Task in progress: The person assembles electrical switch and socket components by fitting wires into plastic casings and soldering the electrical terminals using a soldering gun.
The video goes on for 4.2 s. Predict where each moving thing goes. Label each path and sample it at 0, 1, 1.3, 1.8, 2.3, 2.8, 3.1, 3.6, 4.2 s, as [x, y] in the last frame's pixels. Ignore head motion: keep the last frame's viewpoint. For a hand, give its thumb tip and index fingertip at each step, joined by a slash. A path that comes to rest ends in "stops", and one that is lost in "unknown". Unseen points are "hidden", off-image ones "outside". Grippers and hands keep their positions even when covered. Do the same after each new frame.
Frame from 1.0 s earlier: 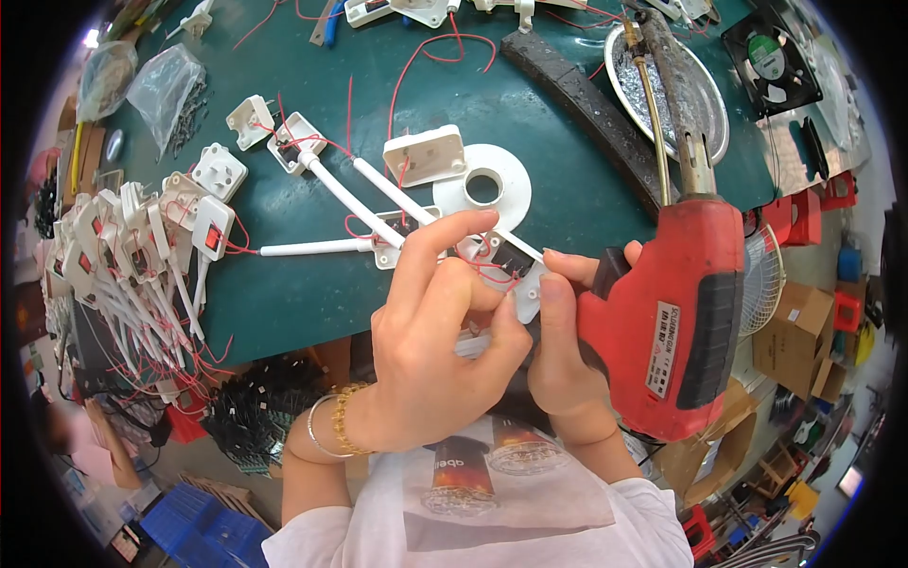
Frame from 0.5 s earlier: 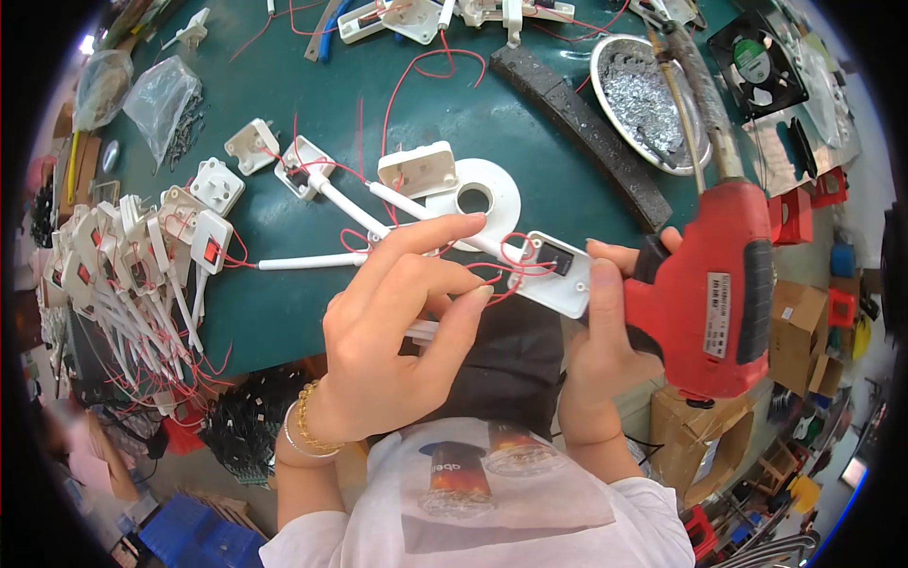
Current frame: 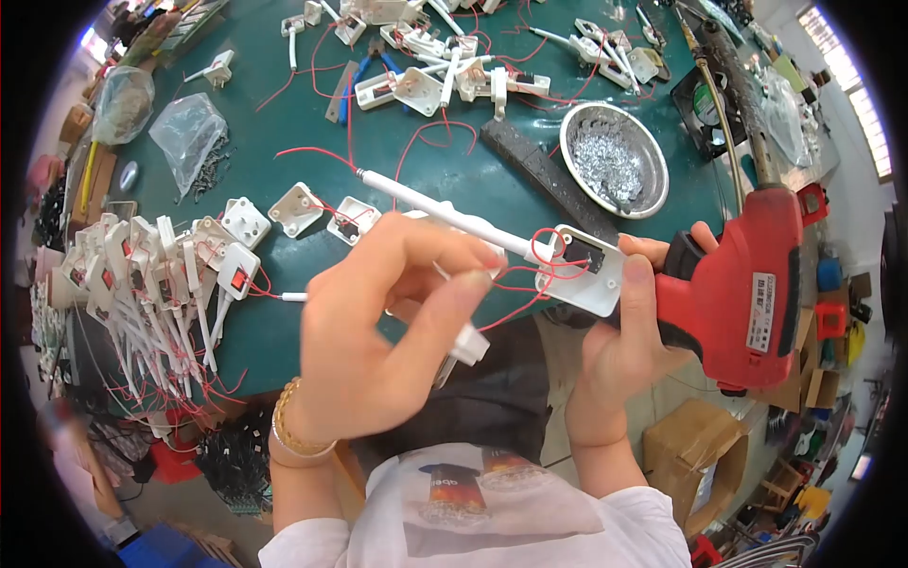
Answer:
red soldering gun: [749, 263] [664, 223] [649, 225] [686, 317] [636, 392] [639, 386] [636, 386] [632, 392] [626, 403]
white switch casing with tube and red wires: [580, 270] [511, 282] [506, 284] [468, 261] [473, 253] stops
left hand: [465, 281]/[455, 270] [481, 311]/[473, 301] [487, 305]/[483, 298] [448, 279]/[438, 277] [454, 275]/[445, 270] [457, 276]/[450, 270] [457, 276]/[450, 271] [456, 275]/[448, 272] [456, 279]/[447, 277]
right hand: [635, 260]/[693, 222] [546, 252]/[602, 203] [547, 245]/[541, 225] [641, 379]/[636, 279] [633, 471]/[587, 387] [626, 456]/[586, 386] [627, 459]/[579, 403] [615, 459]/[573, 446] [598, 467]/[566, 402]

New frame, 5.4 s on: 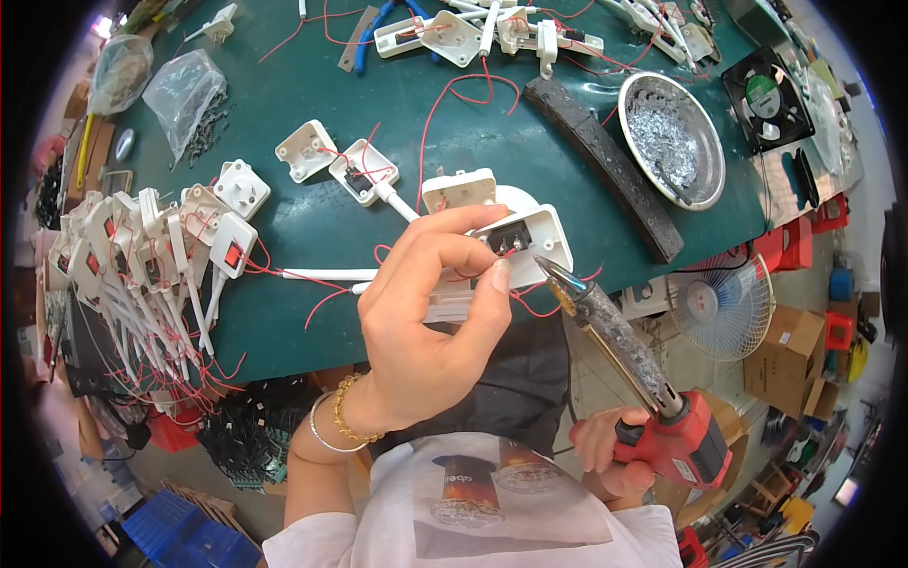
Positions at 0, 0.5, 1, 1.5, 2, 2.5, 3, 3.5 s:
red soldering gun: [675, 425] [692, 415] [704, 397] [704, 392] [695, 428] [669, 428] [682, 436] [711, 408]
white switch casing with tube and red wires: [524, 246] [523, 249] [513, 261] [508, 266] [513, 272] [515, 270] [515, 270] [505, 275]
left hand: [494, 272]/[486, 265] [492, 273]/[485, 271] [471, 286]/[471, 277] [466, 288]/[465, 279] [475, 296]/[472, 286] [481, 298]/[477, 287] [482, 298]/[478, 287] [463, 301]/[460, 287]
right hand: [642, 498]/[621, 408] [658, 485]/[638, 394] [679, 460]/[654, 382] [681, 454]/[652, 375] [672, 491]/[644, 411] [631, 493]/[632, 432] [654, 515]/[626, 425] [686, 475]/[665, 390]

